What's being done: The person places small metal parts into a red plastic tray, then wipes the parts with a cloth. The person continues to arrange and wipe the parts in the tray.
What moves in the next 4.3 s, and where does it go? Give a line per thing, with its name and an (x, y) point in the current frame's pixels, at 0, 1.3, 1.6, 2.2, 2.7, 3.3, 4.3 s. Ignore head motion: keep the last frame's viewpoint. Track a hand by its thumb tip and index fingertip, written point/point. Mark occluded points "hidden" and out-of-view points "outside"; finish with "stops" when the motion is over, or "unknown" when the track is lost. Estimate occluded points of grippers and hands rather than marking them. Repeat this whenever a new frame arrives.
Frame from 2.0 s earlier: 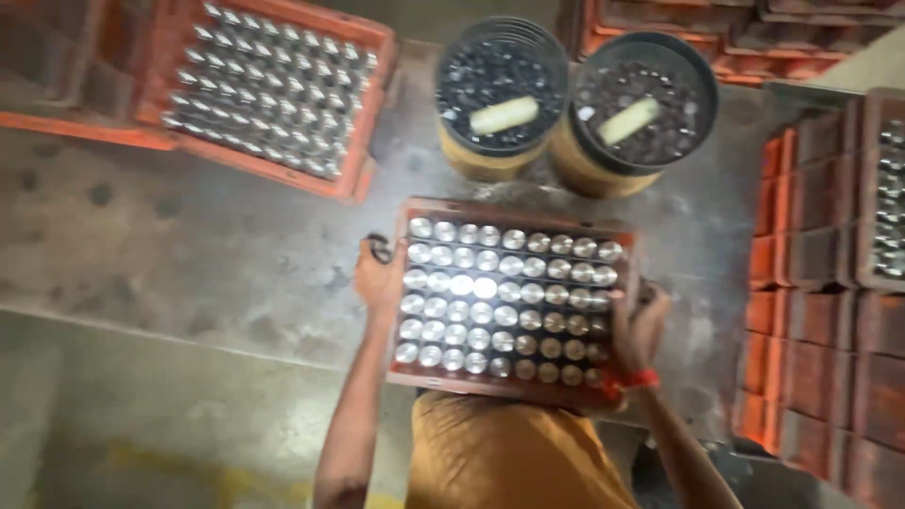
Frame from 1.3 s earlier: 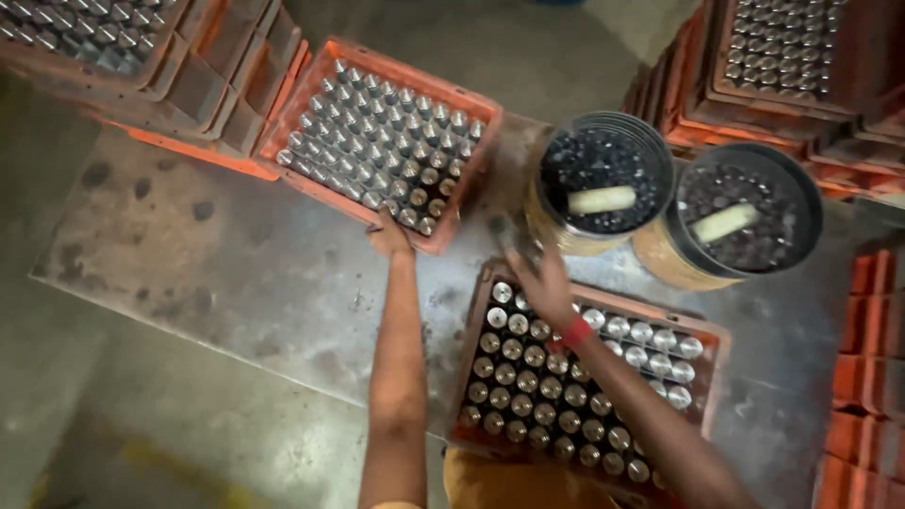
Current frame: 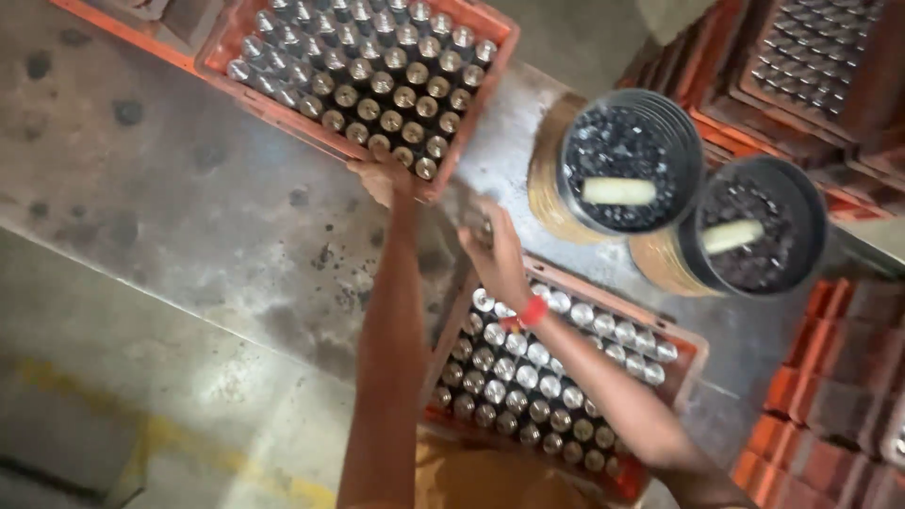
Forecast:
red plastic tray of shiny metal parts: (361, 78) (347, 106) stops
handful of small black caps: hidden hidden hidden (664, 183) (542, 347) (463, 400) (465, 420)
left hand: (372, 124)/(345, 151) (455, 324)/(440, 315) (439, 323)/(427, 309) (436, 314)/(425, 300) (463, 333)/(482, 331) (458, 372)/(477, 378) (461, 422)/(477, 420)
right hand: (455, 225)/(464, 187) (581, 200)/(577, 188) (589, 203)/(604, 199) (659, 140)/(638, 154) (555, 318)/(544, 327) (457, 409)/(457, 395) (471, 432)/(470, 412)

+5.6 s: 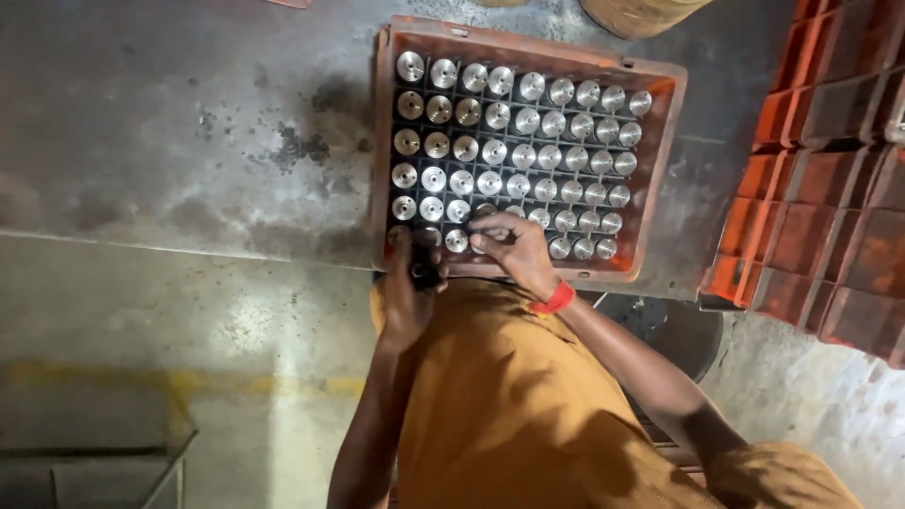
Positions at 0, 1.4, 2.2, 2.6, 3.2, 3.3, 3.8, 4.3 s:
handful of small black caps: (424, 263) (447, 251) (449, 257) (502, 263) (479, 257) (483, 256) (485, 258) (503, 259)
left hand: (409, 237)/(427, 236) (432, 222)/(451, 224) (442, 227)/(455, 227) (506, 244)/(511, 233) (476, 235)/(493, 224) (483, 230)/(498, 224) (488, 228)/(499, 239) (511, 230)/(521, 232)
right hand: (473, 242)/(472, 228) (475, 247)/(478, 229) (483, 246)/(486, 240) (517, 256)/(509, 234) (523, 246)/(520, 238) (530, 241)/(525, 230) (553, 253)/(552, 238) (548, 245)/(551, 229)

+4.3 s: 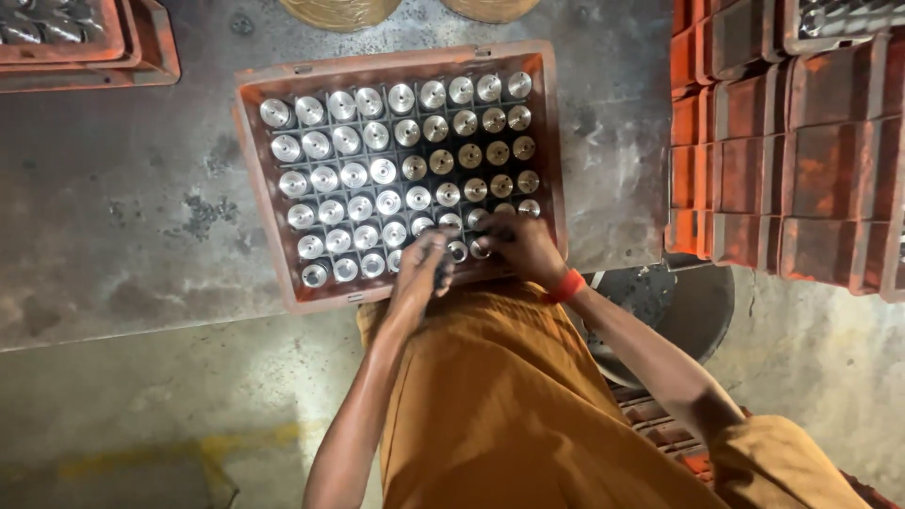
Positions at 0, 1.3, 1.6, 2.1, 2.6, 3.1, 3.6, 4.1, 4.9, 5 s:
handful of small black caps: (443, 266) (477, 274) (444, 266) (480, 261) (445, 260) (457, 265) (441, 256) (426, 268) (425, 260) (411, 264)
left hand: (441, 236)/(457, 235) (480, 245)/(490, 238) (444, 237)/(457, 229) (484, 249)/(482, 233) (444, 230)/(454, 238) (456, 238)/(470, 236) (439, 232)/(453, 226) (414, 245)/(429, 239) (414, 245)/(417, 231) (400, 244)/(405, 238)
right hand: (487, 241)/(486, 225) (516, 249)/(514, 238) (541, 246)/(541, 238) (502, 266)/(497, 236) (536, 220)/(525, 207) (504, 241)/(500, 223) (502, 228)/(500, 202) (492, 229)/(482, 217) (484, 224)/(482, 214) (482, 228)/(478, 213)

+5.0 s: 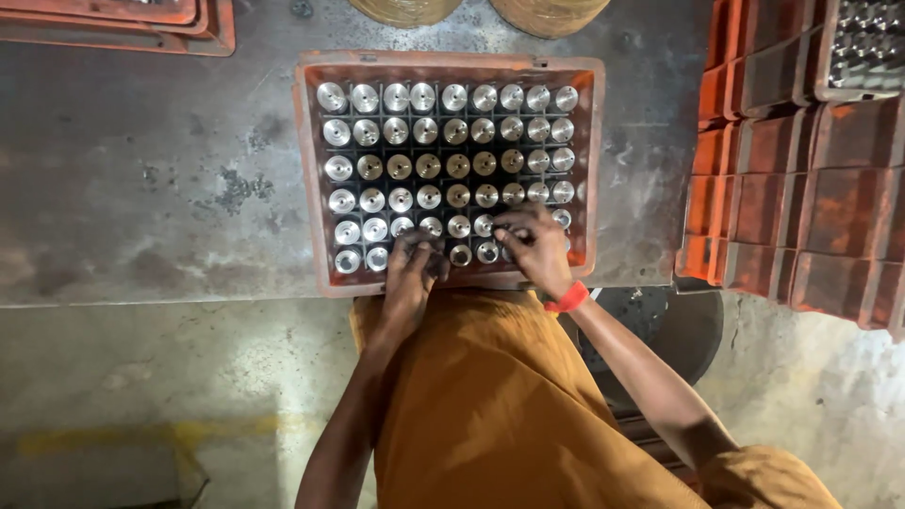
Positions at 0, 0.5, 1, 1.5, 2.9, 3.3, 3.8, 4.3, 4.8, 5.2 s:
handful of small black caps: (433, 262) (448, 269) (406, 266) hidden hidden hidden hidden hidden hidden hidden
handful of small black caps: hidden hidden hidden hidden hidden (513, 231) (453, 255) (400, 271) (430, 264) (381, 279)
left hand: (423, 241)/(429, 235) (439, 246)/(449, 225) (400, 247)/(406, 246) (336, 216)/(279, 212) (324, 226)/(275, 229) (339, 251)/(327, 241) (452, 227)/(464, 231) (385, 243)/(400, 245) (414, 248)/(428, 234) (367, 255)/(380, 256)
right hand: (505, 234)/(503, 219) (478, 251)/(475, 228) (471, 239)/(460, 228) (473, 171)/(475, 137) outside (518, 196)/(507, 204) (426, 241)/(430, 230) (444, 234)/(444, 225) (432, 257)/(426, 239) (429, 236)/(421, 225)

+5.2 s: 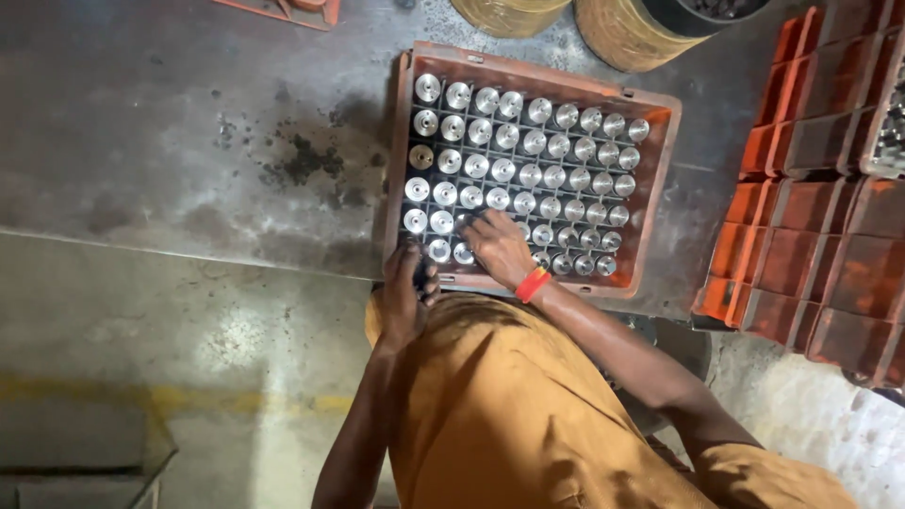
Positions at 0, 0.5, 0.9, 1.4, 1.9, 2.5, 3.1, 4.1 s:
handful of small black caps: (421, 276) (445, 267) (406, 273) (430, 266) (395, 292) (447, 283) (473, 276) (497, 274)
left hand: (413, 250)/(424, 252) (447, 254)/(454, 238) (390, 248)/(406, 245) (422, 254)/(433, 250) (388, 267)/(394, 256) (440, 259)/(452, 265) (476, 246)/(492, 246) (500, 250)/(511, 249)
right hand: (471, 241)/(466, 229) (453, 271)/(447, 247) (459, 230)/(445, 217) (446, 261)/(438, 245) (431, 227)/(419, 212) (537, 241)/(535, 226) (593, 229)/(602, 208) (574, 228)/(576, 210)

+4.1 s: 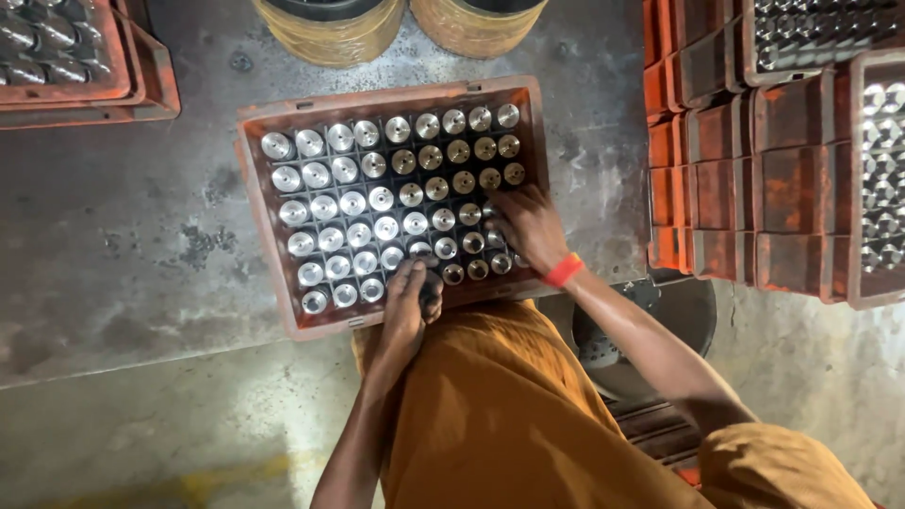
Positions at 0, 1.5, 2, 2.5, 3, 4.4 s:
handful of small black caps: (428, 288) (407, 299) (403, 294) (383, 301) (354, 297) (323, 320)
left hand: (424, 264)/(437, 259) (393, 280)/(407, 283) (400, 273)/(409, 257) (373, 278)/(383, 278) (337, 272)/(341, 272) (303, 299)/(310, 291)
right hand: (493, 220)/(489, 202) (466, 225)/(448, 209) (439, 253)/(433, 219) (433, 225)/(428, 218) (413, 78)/(408, 48) outside

